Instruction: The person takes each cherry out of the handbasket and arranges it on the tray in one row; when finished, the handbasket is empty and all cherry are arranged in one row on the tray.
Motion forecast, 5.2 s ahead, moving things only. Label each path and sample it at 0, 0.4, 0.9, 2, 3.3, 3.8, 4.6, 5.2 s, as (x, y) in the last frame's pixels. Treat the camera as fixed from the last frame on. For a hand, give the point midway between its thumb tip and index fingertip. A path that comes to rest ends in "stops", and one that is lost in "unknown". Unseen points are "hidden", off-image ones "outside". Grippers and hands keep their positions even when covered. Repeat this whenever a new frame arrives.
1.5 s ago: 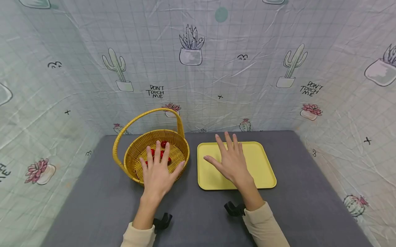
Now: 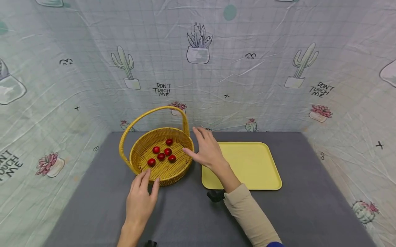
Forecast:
red cherry: (172, 158) (172, 158) (172, 158) (171, 157) (170, 151) (173, 148) (194, 143) (207, 145)
left hand: (153, 176) (148, 180) (145, 178) stops
right hand: (187, 138) (178, 140) (170, 142) (167, 157) (166, 153) (170, 150) (192, 144) (205, 147)

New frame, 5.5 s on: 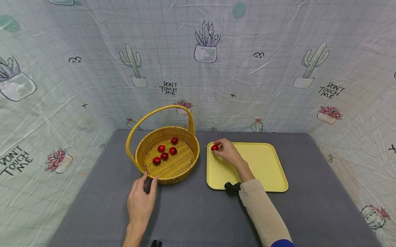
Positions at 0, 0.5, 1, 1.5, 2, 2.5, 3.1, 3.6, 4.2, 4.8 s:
right hand: (213, 149) (212, 150) (213, 150) (209, 141) (199, 136) (185, 139) (173, 143) (169, 145) (169, 151) (168, 153)

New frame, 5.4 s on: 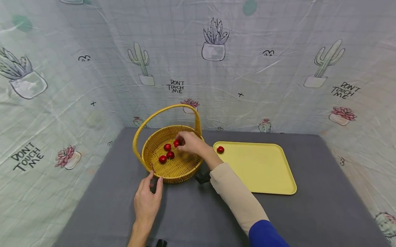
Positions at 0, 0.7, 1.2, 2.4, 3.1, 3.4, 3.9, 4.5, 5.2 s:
red cherry: (177, 143) (192, 137) (210, 136) (230, 147) stops
right hand: (175, 145) (190, 140) (209, 138) (229, 148) (228, 149) (229, 148) (226, 140) (210, 135) (188, 138)

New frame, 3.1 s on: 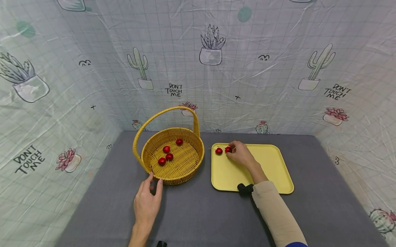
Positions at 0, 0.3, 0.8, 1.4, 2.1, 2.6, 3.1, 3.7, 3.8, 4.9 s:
right hand: (227, 150) (227, 149) (224, 141) (208, 136) (187, 140) (178, 146) (171, 150) (167, 156) (166, 157) (170, 154)

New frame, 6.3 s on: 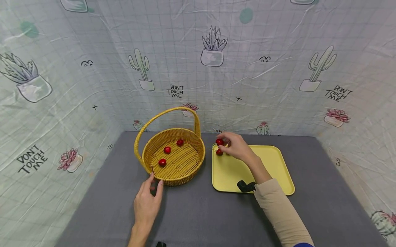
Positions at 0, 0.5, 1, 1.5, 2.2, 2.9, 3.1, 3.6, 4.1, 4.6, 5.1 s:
red cherry: (220, 141) (235, 145) (240, 149) (239, 151) stops
right hand: (216, 143) (232, 147) (237, 150) (237, 152) (235, 145) (215, 136) (205, 137) (185, 143) (172, 151) (163, 157) (158, 164)

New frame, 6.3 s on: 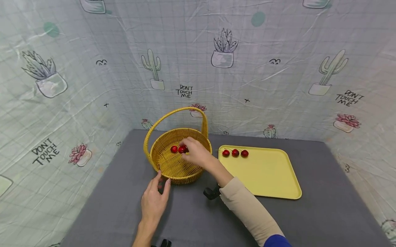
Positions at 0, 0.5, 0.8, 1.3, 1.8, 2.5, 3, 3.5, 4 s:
red cherry: (182, 150) (201, 144) (216, 145) (241, 146) (252, 151) (254, 155) stops
right hand: (179, 151) (198, 146) (214, 146) (239, 148) (249, 152) (253, 155) (243, 145) (218, 139) (193, 138)

